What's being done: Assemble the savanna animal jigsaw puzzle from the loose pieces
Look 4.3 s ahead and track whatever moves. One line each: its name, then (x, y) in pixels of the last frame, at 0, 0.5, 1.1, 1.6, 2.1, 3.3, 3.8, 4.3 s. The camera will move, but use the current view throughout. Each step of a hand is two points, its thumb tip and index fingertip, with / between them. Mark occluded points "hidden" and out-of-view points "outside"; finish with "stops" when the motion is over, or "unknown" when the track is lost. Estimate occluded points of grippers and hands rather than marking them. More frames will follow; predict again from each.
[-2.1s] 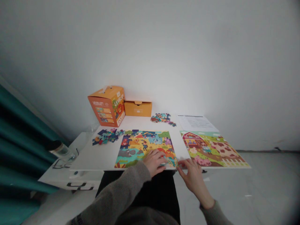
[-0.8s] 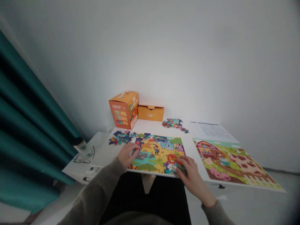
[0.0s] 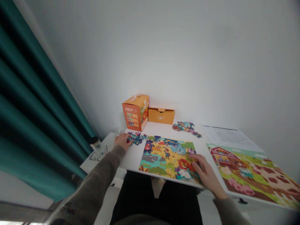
light blue leaf-pattern puzzle piece: (128, 140) (155, 152) (164, 156) (164, 161) (163, 160) (160, 160) (160, 159) (152, 164)
left hand: (132, 141)/(131, 138) (153, 156)/(153, 153) (163, 157)/(160, 159) (162, 163)/(161, 161) (159, 157)/(155, 164) (157, 167)/(158, 153) (157, 166)/(157, 152) (149, 170)/(150, 158)
right hand: (193, 162)/(190, 158) (184, 163)/(181, 161) (170, 161)/(166, 159) (169, 162)/(167, 161) (169, 158)/(169, 164) (166, 157)/(164, 156) (165, 157)/(163, 155) (158, 165)/(155, 160)

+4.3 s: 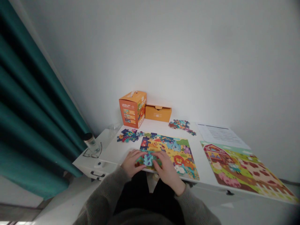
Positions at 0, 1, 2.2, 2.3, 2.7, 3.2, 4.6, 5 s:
light blue leaf-pattern puzzle piece: (149, 160) (140, 161) stops
blue and green puzzle piece: hidden hidden (126, 134) (127, 134) (140, 143) (149, 153) (152, 153) (151, 151)
left hand: (145, 166)/(147, 155) (135, 166)/(137, 161) (128, 137)/(129, 134) (128, 136)/(128, 133) (140, 144)/(140, 141) (149, 150)/(146, 147) (151, 157)/(152, 145) (151, 153)/(149, 149)
right hand: (155, 161)/(152, 156) (145, 170)/(140, 165) (146, 169)/(143, 160) (146, 169)/(143, 160) (146, 168)/(143, 159) (154, 162)/(151, 159) (156, 153)/(155, 146) (157, 151)/(156, 148)

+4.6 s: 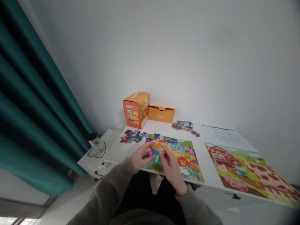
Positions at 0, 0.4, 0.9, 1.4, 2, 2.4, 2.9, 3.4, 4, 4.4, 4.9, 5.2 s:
blue and green puzzle piece: (157, 154) (155, 152) (153, 156) (155, 162) (191, 161) (197, 164) (195, 164) stops
left hand: (155, 158)/(156, 146) (155, 154)/(153, 150) (154, 148)/(151, 147) (159, 155)/(156, 150) (173, 157)/(176, 157) (197, 177)/(197, 170) (197, 177)/(194, 168) (197, 177)/(194, 167) (196, 178)/(195, 169) (198, 180)/(195, 168) (171, 151)/(173, 153) (148, 148)/(149, 149)
right hand: (161, 154)/(159, 146) (161, 152)/(160, 149) (155, 160)/(154, 162) (161, 165)/(157, 160) (196, 165)/(193, 158) (203, 169)/(200, 163) (202, 169)/(198, 166) (199, 169)/(197, 164) (200, 169)/(197, 165) (200, 170)/(197, 167) (205, 165)/(201, 162) (202, 164)/(198, 163)

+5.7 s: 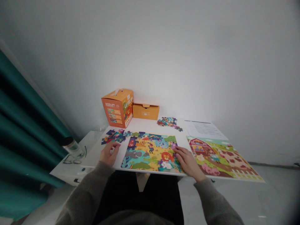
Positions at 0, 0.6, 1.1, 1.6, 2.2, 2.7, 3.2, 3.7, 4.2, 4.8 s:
dark blue puzzle piece with red patch: hidden hidden hidden hidden (122, 135) (130, 136) (148, 145) (146, 149) (141, 148) (142, 135)
left hand: (118, 146)/(119, 146) (113, 142)/(114, 141) (115, 140)/(119, 135) (115, 139)/(121, 134) (121, 142)/(123, 135) (128, 140)/(131, 132) (147, 152)/(147, 142) (144, 150)/(144, 144) (138, 146)/(140, 142) (127, 138)/(128, 134)
right hand: (177, 154)/(174, 150) (177, 151)/(174, 147) (177, 152)/(175, 147) (177, 152)/(175, 147) (177, 152)/(175, 147) (175, 150)/(173, 146) (152, 146)/(152, 152) (154, 145)/(150, 149) (145, 153)/(143, 145) (144, 139)/(144, 133)

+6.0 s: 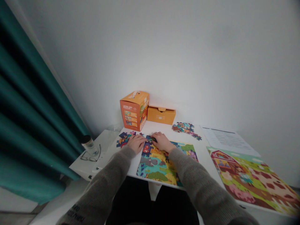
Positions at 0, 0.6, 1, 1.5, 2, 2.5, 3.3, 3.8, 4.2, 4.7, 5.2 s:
dark blue puzzle piece with red patch: (151, 139) (156, 139) (159, 139) (162, 141) (160, 148) (161, 148) (161, 149) (162, 148) (161, 148) (162, 154) (162, 154)
left hand: (142, 143)/(148, 141) (143, 143)/(147, 141) (142, 143)/(147, 141) (142, 143)/(146, 141) (142, 143)/(146, 141) (142, 142)/(145, 141) (158, 151)/(160, 148) (162, 158)/(162, 157) (160, 153)/(162, 150) (157, 150)/(158, 147) (150, 145)/(151, 141)
right hand: (153, 142)/(151, 138) (157, 143)/(155, 136) (158, 144)/(157, 136) (160, 144)/(160, 137) (162, 150)/(160, 143) (182, 140)/(181, 138) (173, 147)/(170, 143) stops

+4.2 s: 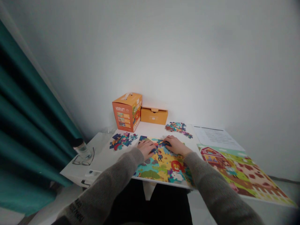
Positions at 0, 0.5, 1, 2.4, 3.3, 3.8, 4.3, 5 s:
dark blue puzzle piece with red patch: (155, 148) (155, 153) (155, 153) (155, 152) (155, 152) (155, 152) (155, 151) (151, 155)
dark purple puzzle piece: hidden (112, 145) (112, 145) (112, 145) (112, 143) (112, 142) (118, 135) (145, 156)
left hand: (154, 152)/(156, 150) (150, 150)/(151, 146) (143, 145)/(145, 141) (133, 139)/(136, 140) (127, 139)/(129, 138) (116, 141)/(116, 139) (119, 135)/(118, 132) (146, 152)/(144, 150)
right hand: (167, 146)/(163, 142) (167, 146)/(163, 143) (167, 146)/(164, 142) (156, 158)/(152, 151) (156, 157)/(151, 151) (155, 155)/(151, 151) (157, 154)/(152, 149) (149, 154)/(150, 158)

